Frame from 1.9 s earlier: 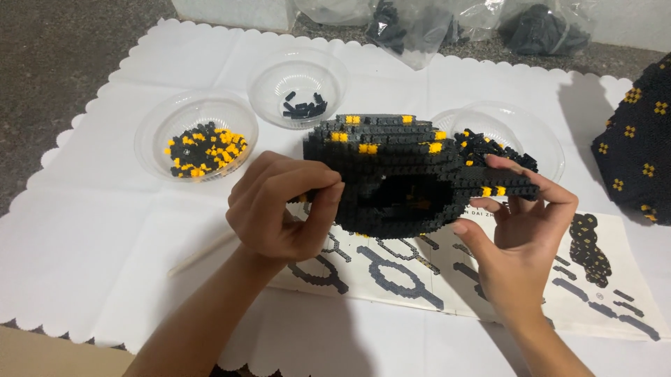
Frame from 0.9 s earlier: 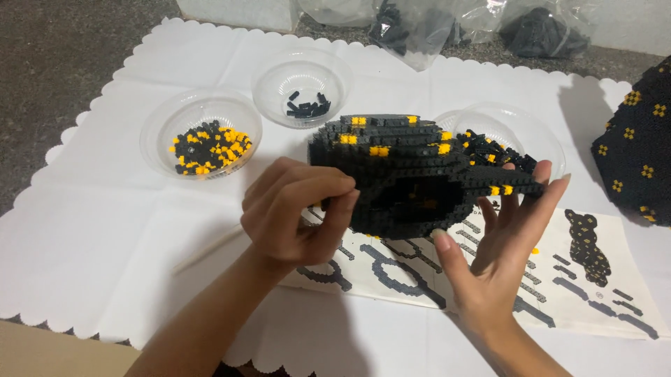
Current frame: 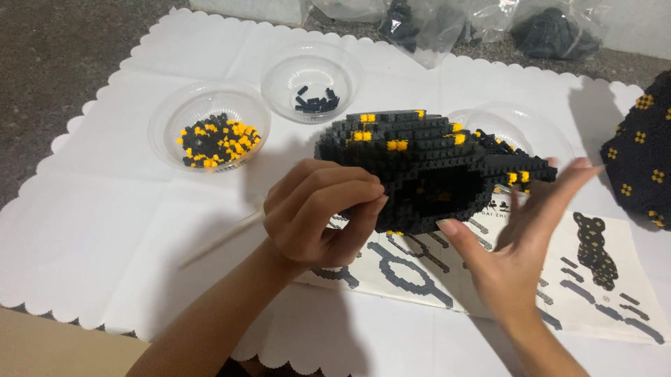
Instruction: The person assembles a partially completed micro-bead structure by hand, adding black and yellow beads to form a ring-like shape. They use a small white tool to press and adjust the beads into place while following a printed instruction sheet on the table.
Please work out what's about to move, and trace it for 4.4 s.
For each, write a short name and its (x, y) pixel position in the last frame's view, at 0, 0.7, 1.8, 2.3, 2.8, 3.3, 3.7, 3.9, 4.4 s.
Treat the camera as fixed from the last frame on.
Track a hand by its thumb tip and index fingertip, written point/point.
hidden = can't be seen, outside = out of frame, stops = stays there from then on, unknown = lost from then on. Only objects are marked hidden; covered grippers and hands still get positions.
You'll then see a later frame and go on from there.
black and yellow micro-block structure: (413, 174) (392, 165) (384, 162) (386, 164) (391, 172) (395, 175) (404, 175) (405, 175) (409, 172)
left hand: (377, 193)/(373, 191) (334, 149)/(335, 156) (339, 154)/(338, 152) (341, 187)/(368, 174) (355, 213)/(388, 221) (359, 219)/(373, 237) (382, 226)/(386, 230) (381, 223)/(388, 228) (371, 217)/(365, 221)
right hand: (449, 214)/(590, 170) (426, 193)/(413, 196) (381, 207)/(382, 173) (379, 228)/(397, 174) (387, 252)/(411, 202) (393, 247)/(415, 195) (396, 244)/(414, 194) (397, 242)/(413, 191) (394, 242)/(410, 186)

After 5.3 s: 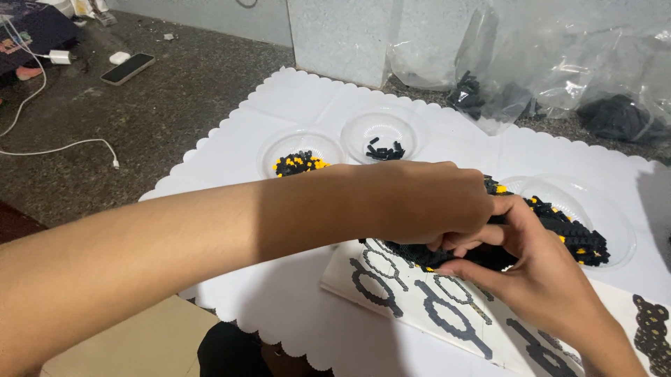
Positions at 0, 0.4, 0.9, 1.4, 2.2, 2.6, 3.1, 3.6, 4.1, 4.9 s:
black and yellow micro-block structure: (467, 243) (469, 246) (468, 244) (467, 241) (439, 210) (456, 200) (456, 197) (457, 202) stops
left hand: (432, 234)/(431, 249) (439, 229)/(438, 244) (445, 227)/(440, 235) (449, 228)/(444, 242) (391, 269)/(375, 169) (433, 187)/(432, 157) (405, 182)/(400, 162) (404, 195)/(396, 171) (398, 199)/(394, 175) (352, 148)/(385, 140)
right hand: (446, 272)/(466, 223) (445, 267)/(472, 231) (445, 268)/(471, 223) (446, 266)/(472, 223) (433, 248)/(451, 204) (457, 213)/(482, 176) (507, 184)/(525, 159) (529, 227)/(520, 166) (521, 244)/(509, 182) (583, 220)/(561, 204)

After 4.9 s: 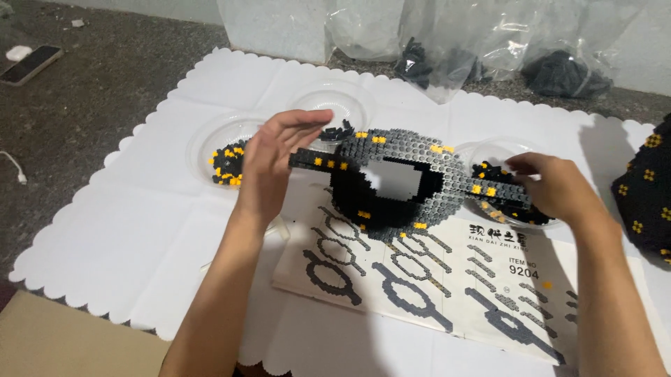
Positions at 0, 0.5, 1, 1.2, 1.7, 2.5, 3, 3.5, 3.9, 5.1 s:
black and yellow micro-block structure: (396, 183) (402, 185) (402, 185) (402, 184) (391, 201) (415, 193) stops
tiny black block: hidden hidden (542, 143) (575, 113) (388, 186) hidden hidden hidden hidden hidden
left hand: (270, 131)/(315, 119) (254, 121)/(311, 120) (267, 118)/(312, 121) (294, 132)/(308, 122) (375, 193)/(377, 185) (383, 188)/(390, 185) (380, 193)/(390, 188) (380, 191)/(389, 185) (383, 192)/(390, 186) (387, 196)/(394, 188)
right hand: (531, 180)/(509, 166) (517, 181)/(512, 171) (552, 144)/(541, 144) (578, 122)/(572, 107) (409, 186)/(419, 164) (401, 224)/(411, 181) (404, 225)/(408, 183) stops

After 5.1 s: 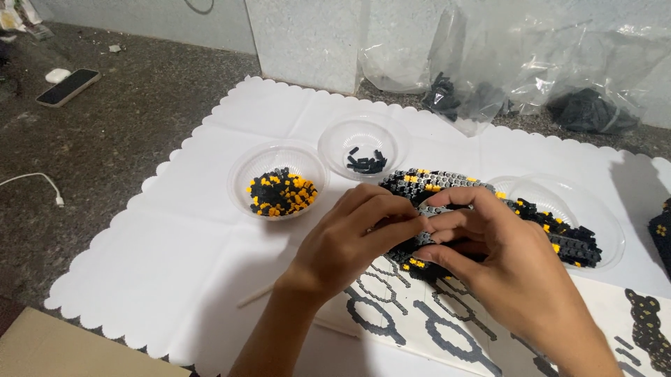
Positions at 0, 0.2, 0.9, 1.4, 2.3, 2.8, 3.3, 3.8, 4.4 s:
black and yellow micro-block structure: (438, 222) (439, 222) (441, 232) (449, 241) (457, 254) (457, 252) (448, 252) stops
small white plastic hammer tool: (266, 291) (266, 291) (288, 282) (398, 278) (400, 267) (401, 284) (382, 297) (399, 278) (403, 276)
left hand: (415, 228)/(422, 221) (416, 229)/(425, 217) (276, 302)/(282, 275) (361, 299)/(378, 257) (363, 276)/(385, 240) (349, 287)/(382, 256) (354, 311)/(370, 269) (369, 280)/(387, 250) (373, 279)/(390, 254)
right hand: (430, 252)/(431, 212) (431, 251)/(431, 209) (426, 262)/(429, 207) (429, 259)/(431, 205) (425, 268)/(435, 206) (426, 263)/(436, 204) (428, 264)/(428, 210) (432, 261)/(430, 209) (426, 259)/(428, 210)

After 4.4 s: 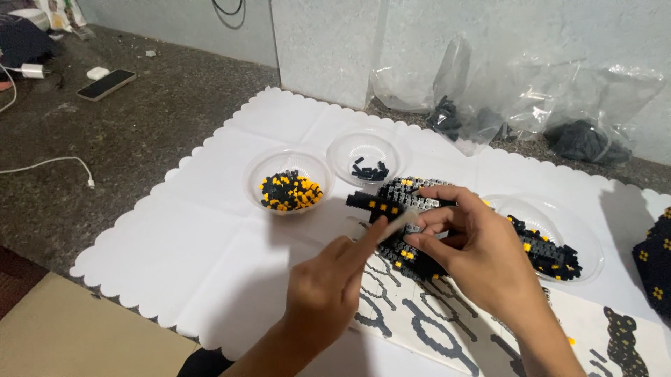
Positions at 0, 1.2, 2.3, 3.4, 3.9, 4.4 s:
small white plastic hammer tool: (385, 232) (382, 230) (383, 239) (387, 248) (375, 250) (364, 249)
left hand: (365, 252)/(379, 226) (346, 255)/(372, 223) (339, 269)/(375, 231) (348, 275)/(376, 242) (343, 276)/(365, 243) (335, 274)/(355, 242)

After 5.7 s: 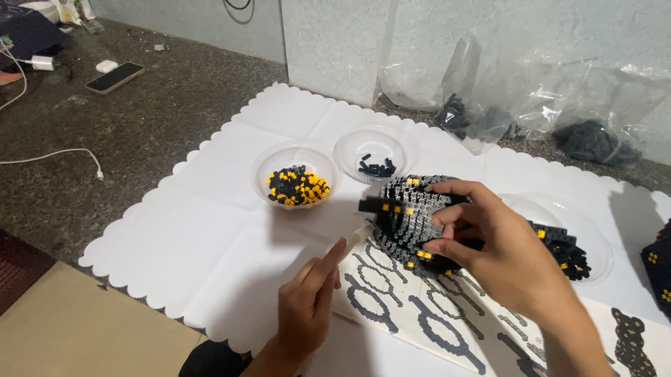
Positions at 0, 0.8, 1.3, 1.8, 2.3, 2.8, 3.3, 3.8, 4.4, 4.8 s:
small white plastic hammer tool: (349, 245) (345, 245) (344, 245) (417, 230) (411, 229) (409, 231) (401, 227) (424, 266) (406, 233) (407, 228)
left hand: (332, 270)/(340, 242) (328, 271)/(335, 243) (327, 272)/(334, 244) (378, 256)/(408, 223) (375, 255)/(404, 218) (371, 253)/(402, 222) (365, 252)/(395, 219) (379, 297)/(418, 257) (361, 260)/(398, 227) (358, 263)/(398, 225)
right hand: (433, 246)/(432, 196) (441, 244)/(440, 198) (440, 239)/(434, 189) (424, 240)/(426, 192) (425, 239)/(428, 192) (428, 239)/(428, 195) (435, 259)/(434, 187) (454, 250)/(436, 194) (441, 251)/(425, 189) (441, 252)/(422, 191)

